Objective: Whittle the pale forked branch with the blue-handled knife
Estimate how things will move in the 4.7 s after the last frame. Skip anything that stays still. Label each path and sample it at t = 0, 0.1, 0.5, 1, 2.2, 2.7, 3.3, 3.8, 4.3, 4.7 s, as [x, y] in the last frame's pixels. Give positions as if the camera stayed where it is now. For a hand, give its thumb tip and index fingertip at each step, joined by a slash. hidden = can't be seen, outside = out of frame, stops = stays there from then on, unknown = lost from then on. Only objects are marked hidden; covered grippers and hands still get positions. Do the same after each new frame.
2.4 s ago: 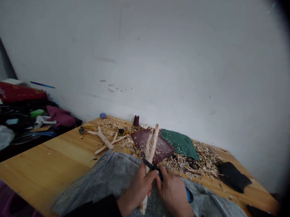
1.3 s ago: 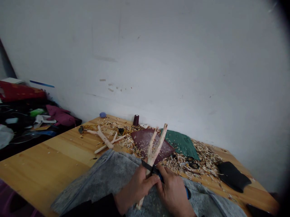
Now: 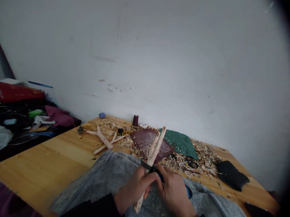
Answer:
blue-handled knife: [159, 175] [159, 175] [160, 175] [160, 174] [159, 174] [160, 175] [159, 175] [163, 170] [162, 170] [159, 174]
right hand: [156, 175]/[155, 170] [157, 174]/[156, 170] [157, 175]/[157, 168] [156, 174]/[155, 169] [158, 175]/[157, 167] [155, 174]/[154, 171] [156, 175]/[156, 168] [160, 169]/[161, 162] [159, 171]/[156, 165] [155, 173]/[154, 166]

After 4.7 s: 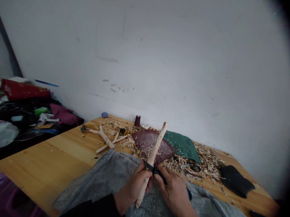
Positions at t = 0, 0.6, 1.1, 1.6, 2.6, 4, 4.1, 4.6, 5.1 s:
left hand: [152, 173]/[152, 174] [157, 177]/[155, 177] [159, 176]/[155, 175] [160, 175]/[157, 170] [156, 174]/[154, 175] unknown

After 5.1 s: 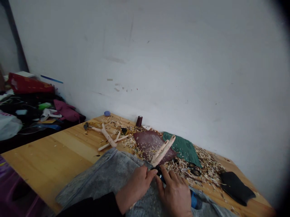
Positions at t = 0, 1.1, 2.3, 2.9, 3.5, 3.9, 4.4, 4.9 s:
blue-handled knife: [163, 178] [180, 170] [164, 182] stops
left hand: [154, 169]/[152, 178] [154, 164]/[153, 175] [156, 178]/[154, 183] [160, 178]/[157, 180] [160, 177]/[155, 188] [160, 174]/[155, 184] [162, 180]/[158, 181] [162, 182]/[158, 184]
right hand: [158, 175]/[161, 168] [175, 167]/[174, 162] [160, 179]/[157, 171] [160, 179]/[158, 170] [160, 178]/[159, 169] [161, 177]/[161, 169] [161, 179]/[159, 171] [161, 178]/[161, 170]

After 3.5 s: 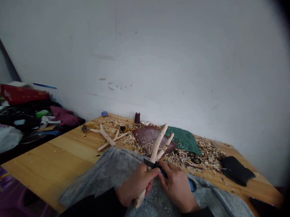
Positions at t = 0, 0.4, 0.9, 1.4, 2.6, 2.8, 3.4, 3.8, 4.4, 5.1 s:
pale forked branch: [152, 162] [151, 161] [153, 160] [153, 160] [153, 160] [153, 160] [153, 160] [154, 167] [150, 159] [150, 162]
blue-handled knife: [163, 172] [164, 171] [163, 171] [164, 172] [164, 172] [164, 172] [163, 171] [186, 158] [167, 165] [164, 172]
left hand: [159, 170]/[154, 180] [158, 167]/[154, 176] [161, 172]/[158, 173] [161, 174]/[157, 176] [160, 171]/[158, 171] [159, 170]/[156, 174] [160, 167]/[152, 182] [162, 170]/[157, 179] [153, 163]/[154, 156] [159, 171]/[157, 158]
right hand: [159, 171]/[158, 162] [160, 170]/[160, 162] [160, 171]/[158, 164] [160, 171]/[160, 162] [161, 171]/[160, 163] [161, 171]/[160, 162] [161, 171]/[161, 162] [176, 158]/[179, 152] [165, 166]/[163, 158] [158, 171]/[158, 164]

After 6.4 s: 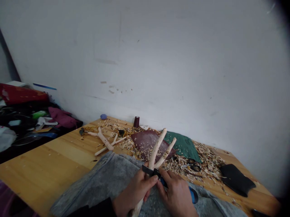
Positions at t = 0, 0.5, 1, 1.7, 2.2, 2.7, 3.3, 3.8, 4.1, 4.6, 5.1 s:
blue-handled knife: [162, 180] [162, 180] [167, 173] [163, 180] [163, 180] [173, 171] [163, 180] [162, 180] [164, 179] [162, 179] [170, 170]
left hand: [157, 176]/[157, 170] [156, 177]/[154, 186] [158, 174]/[157, 171] [158, 178]/[156, 171] [156, 177]/[154, 177] [158, 175]/[157, 176] [153, 181]/[156, 166] [157, 179]/[156, 170] [160, 178]/[158, 172] [156, 174]/[154, 165] [156, 172]/[155, 173]
right hand: [157, 179]/[158, 171] [158, 179]/[159, 171] [163, 173]/[161, 167] [158, 179]/[159, 171] [159, 179]/[160, 171] [167, 170]/[166, 165] [156, 179]/[158, 173] [159, 180]/[159, 171] [160, 178]/[159, 170] [158, 178]/[159, 171] [166, 170]/[166, 164]

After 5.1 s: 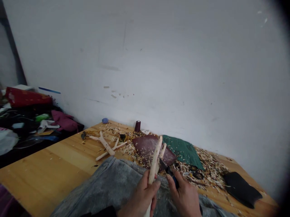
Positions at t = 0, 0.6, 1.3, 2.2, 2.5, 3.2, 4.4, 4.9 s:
blue-handled knife: [173, 177] [169, 180] [165, 187] [165, 187] [165, 186] [168, 185] [165, 187] [165, 187]
left hand: [158, 178]/[157, 180] [149, 177]/[152, 172] [160, 185]/[159, 176] [160, 183]/[159, 175] [160, 183]/[159, 179] [160, 182]/[158, 186] [158, 182]/[157, 179] [159, 184]/[159, 179]
right hand: [169, 176]/[169, 170] [165, 181]/[164, 174] [160, 186]/[161, 178] [159, 187]/[161, 178] [160, 186]/[161, 176] [163, 184]/[164, 173] [159, 187]/[160, 178] [160, 186]/[160, 177]

